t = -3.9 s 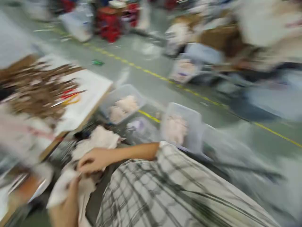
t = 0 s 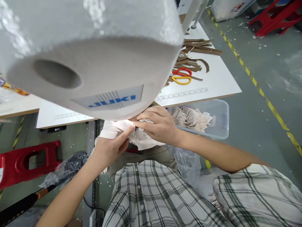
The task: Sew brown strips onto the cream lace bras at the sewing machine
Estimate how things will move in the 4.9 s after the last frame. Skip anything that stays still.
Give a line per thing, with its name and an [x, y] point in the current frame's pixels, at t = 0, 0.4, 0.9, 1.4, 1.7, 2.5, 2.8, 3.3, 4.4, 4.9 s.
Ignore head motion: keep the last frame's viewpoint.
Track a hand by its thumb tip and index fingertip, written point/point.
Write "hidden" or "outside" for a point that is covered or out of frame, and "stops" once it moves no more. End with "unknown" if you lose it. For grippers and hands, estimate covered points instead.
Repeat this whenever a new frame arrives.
cream lace bra: [124, 131] [121, 131] [120, 132] [126, 130] [125, 130] [128, 130] [143, 149] [137, 144] [138, 139] [136, 145]
red and yellow scissors: [179, 76] [179, 76] [179, 76] [179, 76] [179, 76] [179, 76] [179, 76] [179, 76] [177, 76] [166, 147]
brown fabric strip: hidden hidden hidden hidden hidden hidden [144, 129] hidden [131, 140] [129, 142]
left hand: [126, 139]/[133, 127] [132, 138]/[131, 123] [134, 134]/[128, 122] [134, 133]/[129, 120] [134, 135]/[128, 119] [145, 146]/[127, 127] [144, 166]/[153, 154] [132, 143]/[134, 151] [132, 142]/[129, 150] [127, 140]/[129, 147]
right hand: [142, 125]/[134, 126] [131, 107]/[129, 98] unknown

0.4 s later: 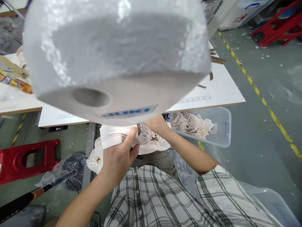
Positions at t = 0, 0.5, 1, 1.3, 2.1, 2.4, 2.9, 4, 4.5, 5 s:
cream lace bra: [124, 135] [123, 136] [129, 135] [127, 134] [131, 135] [145, 155] [139, 149] [140, 144] [138, 150] [134, 152]
red and yellow scissors: [184, 83] [184, 83] [184, 83] [184, 83] [184, 83] [184, 83] [184, 83] [182, 83] [167, 155] [153, 161]
brown fabric strip: hidden hidden hidden hidden hidden [147, 135] hidden [133, 145] [131, 146] [128, 149]
left hand: [134, 143]/[134, 128] [136, 139]/[131, 126] [137, 138]/[132, 124] [136, 140]/[131, 123] [147, 151]/[131, 132] [146, 172]/[156, 161] [134, 147]/[135, 156] [135, 146]/[131, 155] [129, 144]/[131, 151] [127, 148]/[129, 153]

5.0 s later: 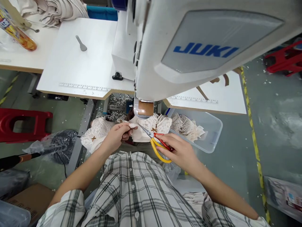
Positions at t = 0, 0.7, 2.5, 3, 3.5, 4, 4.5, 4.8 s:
cream lace bra: [139, 131] [133, 130] [138, 111] [136, 110] [139, 111] [144, 111] [147, 110] [149, 113]
red and yellow scissors: [157, 143] [148, 139] [198, 87] stops
left hand: [133, 127]/[134, 132] [129, 124]/[130, 132] [146, 128]/[147, 109] [146, 124]/[143, 105] [145, 123]/[143, 105] [146, 124]/[145, 106] [147, 122]/[145, 105] [145, 121]/[142, 104]
right hand: [159, 146]/[155, 137] [147, 143]/[144, 134] [155, 94]/[154, 96] unknown

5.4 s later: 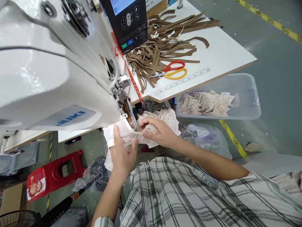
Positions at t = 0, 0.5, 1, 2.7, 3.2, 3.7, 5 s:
cream lace bra: [126, 132] [142, 145] [136, 156] [144, 138] [144, 138] [144, 138] hidden
cream lace bra: [110, 157] [110, 157] [110, 157] [110, 160] [100, 180] [169, 194] [146, 141]
brown fabric strip: hidden [141, 132] [128, 148] hidden hidden hidden hidden
left hand: [136, 140]/[115, 125] [142, 161]/[142, 148] [138, 159]/[140, 167] [116, 157]/[115, 153] [121, 173]/[123, 183] [161, 157]/[163, 158] [122, 141]/[123, 137]
right hand: [141, 133]/[140, 128] [145, 149]/[148, 151] [147, 154]/[149, 156] [170, 123]/[171, 114] [127, 183]/[123, 171] [197, 188]/[179, 169] [167, 122]/[169, 127]

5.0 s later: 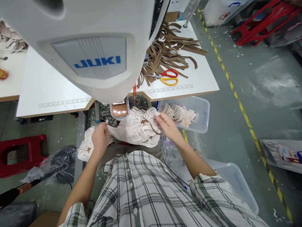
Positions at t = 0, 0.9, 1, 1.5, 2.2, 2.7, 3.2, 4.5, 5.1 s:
cream lace bra: [137, 128] [131, 137] [132, 130] [135, 128] [133, 128] [135, 133] [137, 132] [130, 127] [133, 124]
left hand: [107, 128]/[108, 125] [121, 137]/[124, 135] [119, 139]/[122, 139] [117, 138]/[120, 140] [120, 132]/[122, 133] [123, 134]/[127, 132] [125, 131]/[127, 129] [107, 120]/[118, 116] [116, 120]/[120, 110]
right hand: [157, 116]/[157, 121] [131, 136]/[130, 136] [128, 144]/[126, 143] [124, 144]/[122, 147] [124, 136]/[121, 139] [131, 127]/[134, 133] [131, 132]/[130, 136] [125, 114]/[120, 110] [128, 107]/[122, 103]

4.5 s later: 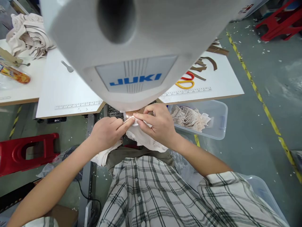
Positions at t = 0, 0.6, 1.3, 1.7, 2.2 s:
cream lace bra: [144, 134] [148, 131] [154, 127] [151, 128] [146, 128]
left hand: [121, 125]/[131, 121] [130, 126]/[134, 116] [134, 121]/[136, 115] [132, 123]/[134, 115] [123, 119]/[122, 118]
right hand: [140, 120]/[134, 116] [143, 113]/[136, 108] [144, 107]/[138, 108] [141, 108]/[135, 103] [146, 114]/[144, 108]

